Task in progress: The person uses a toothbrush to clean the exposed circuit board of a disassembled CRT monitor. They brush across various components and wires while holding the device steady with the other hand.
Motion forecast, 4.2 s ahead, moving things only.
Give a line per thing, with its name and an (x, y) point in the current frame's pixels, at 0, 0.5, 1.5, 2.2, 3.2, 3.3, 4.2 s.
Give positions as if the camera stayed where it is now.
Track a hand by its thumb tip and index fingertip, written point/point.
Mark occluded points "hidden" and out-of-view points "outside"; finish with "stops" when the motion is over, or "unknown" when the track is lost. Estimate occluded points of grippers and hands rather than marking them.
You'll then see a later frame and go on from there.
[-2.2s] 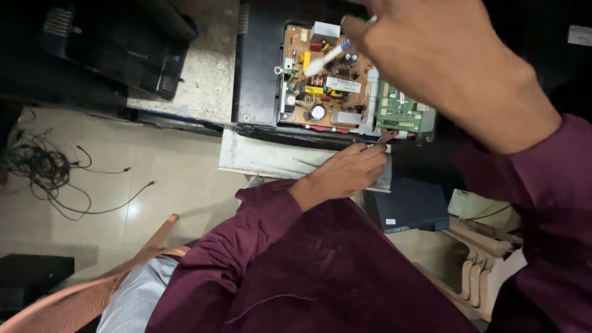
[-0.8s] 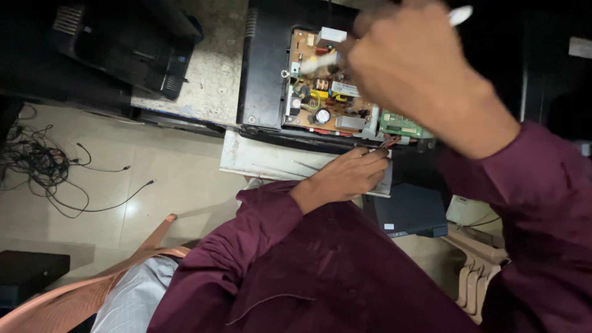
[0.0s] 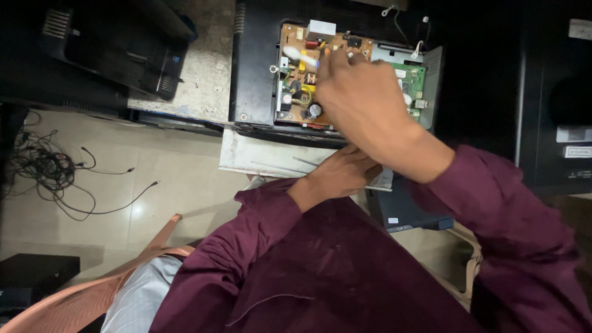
white and blue toothbrush: (315, 63) (343, 83) (369, 78) (354, 74) (345, 47) (354, 60) (388, 67)
right hand: (341, 87)/(339, 64) (358, 105)/(359, 87) (384, 94)/(381, 77) (379, 94)/(369, 67) (362, 78)/(371, 59) (375, 82)/(378, 64) (402, 81)/(393, 63)

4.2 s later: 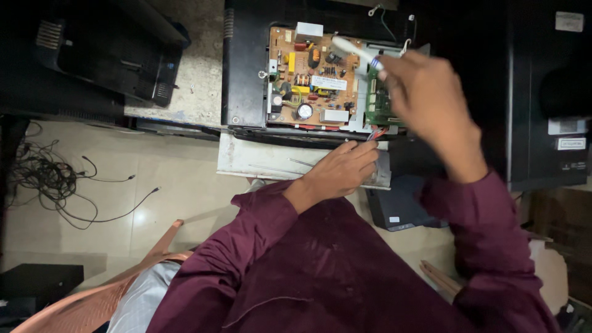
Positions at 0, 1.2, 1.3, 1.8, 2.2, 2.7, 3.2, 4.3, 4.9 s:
white and blue toothbrush: (376, 63) (373, 113) (374, 123) (378, 127) (381, 136) (370, 139) (365, 139) (363, 95) (373, 52)
left hand: (364, 176)/(368, 169) (367, 176)/(370, 170) (367, 177)/(371, 170) (368, 176)/(376, 170) (369, 178)/(373, 172) (358, 184)/(362, 182) (357, 183)/(363, 180) (359, 181)/(363, 178) (367, 168)/(365, 166)
right hand: (390, 77)/(381, 59) (386, 126)/(383, 113) (382, 135)/(379, 120) (382, 147)/(384, 123) (389, 158)/(389, 131) (370, 163)/(379, 140) (363, 167)/(376, 142) (370, 118)/(375, 98) (384, 61)/(378, 47)

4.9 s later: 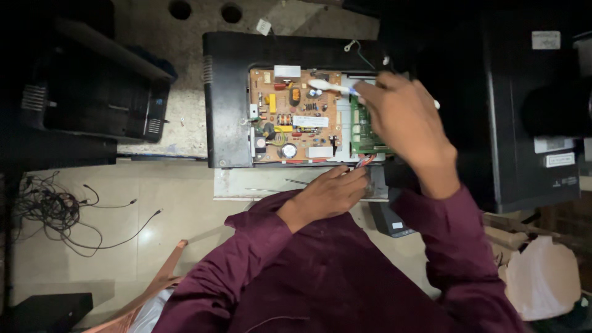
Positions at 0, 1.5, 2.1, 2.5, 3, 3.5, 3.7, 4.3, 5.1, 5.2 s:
white and blue toothbrush: (352, 91) (366, 83) (367, 80) (360, 91) (362, 76) (354, 87) (321, 76) (331, 58) (349, 93) (353, 96)
right hand: (363, 99)/(357, 86) (359, 83)/(386, 87) (348, 78)/(374, 82) (352, 83)/(376, 88) (346, 78)/(372, 87) (338, 81)/(363, 84) (325, 80)/(347, 88) (318, 59)/(335, 54) (353, 103)/(363, 112) (358, 109)/(367, 116)

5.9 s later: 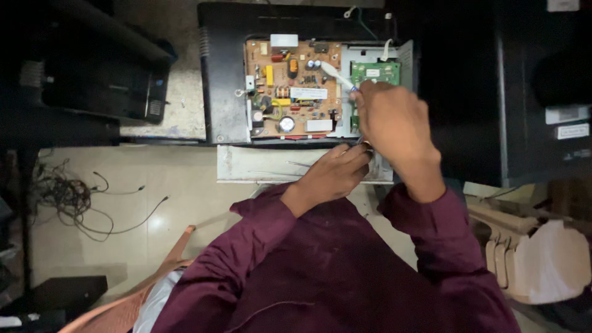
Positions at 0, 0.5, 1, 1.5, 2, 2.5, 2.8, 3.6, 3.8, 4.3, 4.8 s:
white and blue toothbrush: (353, 89) (346, 148) (332, 152) (344, 157) (313, 160) (306, 169) (334, 166) (315, 153) (319, 150) (358, 147) (346, 143)
bundle of colored wires: (361, 142) (368, 137) (374, 133) (372, 139) (368, 137) (367, 137) (369, 139) (372, 135) (375, 130) (370, 131) hidden
left hand: (358, 178)/(361, 172) (353, 180)/(355, 176) (347, 186)/(348, 184) (351, 184)/(354, 185) (362, 177)/(371, 162) (362, 178)/(374, 160) (358, 173)/(368, 160) (360, 179)/(367, 165) (360, 179)/(370, 166) (355, 178)/(361, 170) (353, 180)/(363, 172)
right hand: (355, 96)/(371, 108) (345, 155)/(356, 151) (333, 160)/(345, 156) (346, 163)/(354, 155) (313, 169)/(327, 166) (307, 173)/(320, 170) (335, 174)/(343, 169) (321, 162)/(330, 161) (330, 159)/(329, 147) (369, 155)/(370, 142) (367, 151)/(367, 143)

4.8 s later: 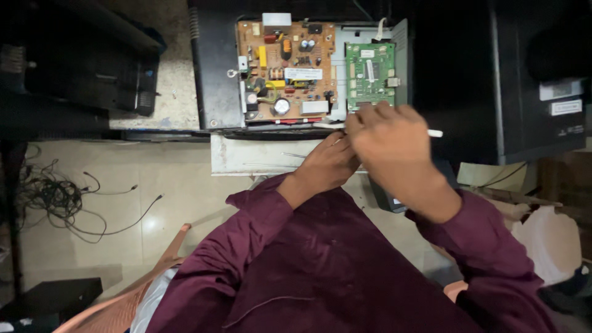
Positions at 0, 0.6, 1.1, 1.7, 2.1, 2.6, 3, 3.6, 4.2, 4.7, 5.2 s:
white and blue toothbrush: (344, 127) (337, 122) (304, 123) (358, 129) (357, 116) (323, 121) (325, 148) (420, 142) (412, 165) (407, 181) (406, 181)
bundle of colored wires: hidden hidden hidden (369, 123) (371, 120) (367, 124) (365, 127) (373, 128) (364, 134) (357, 133) (354, 135)
left hand: (351, 167)/(361, 159) (354, 168)/(362, 158) (358, 163)/(373, 146) (358, 165)/(365, 155) (357, 164)/(363, 155) (354, 164)/(358, 158) (357, 167)/(367, 156) (341, 165)/(351, 152) (356, 155)/(358, 139) (370, 161)/(371, 155) (360, 166)/(367, 161)
right hand: (366, 134)/(365, 126) (358, 128)/(359, 124) (307, 127)/(317, 118) (358, 131)/(376, 132) (357, 123)/(371, 125) (321, 139)/(340, 133) (329, 156)/(338, 150) (429, 149)/(424, 148) (419, 170)/(414, 159) (409, 186)/(407, 173) (408, 189)/(410, 180)

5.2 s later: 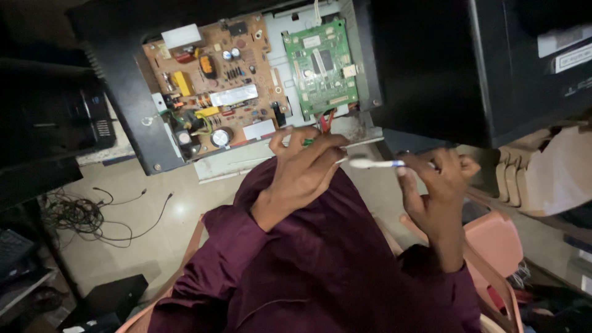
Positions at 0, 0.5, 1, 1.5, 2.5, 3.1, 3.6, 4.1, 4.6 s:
white and blue toothbrush: (397, 164) (386, 165) (377, 170) (367, 166) (374, 170) (385, 166) (376, 166) (373, 170) (393, 155)
left hand: (337, 162)/(344, 155) (333, 161)/(336, 163) (329, 165)/(336, 162) (339, 166)/(339, 160) (328, 164)/(333, 164) (329, 166)/(333, 163) (323, 164)/(319, 165) (323, 160)/(321, 160) (331, 169)/(330, 159)
right hand: (399, 173)/(401, 163) (382, 170)/(387, 159) (375, 169)/(383, 164) (369, 168)/(373, 166) (373, 176)/(380, 166) (382, 169)/(392, 164) (373, 169)/(381, 163) (367, 174)/(380, 169) (386, 161)/(400, 157)

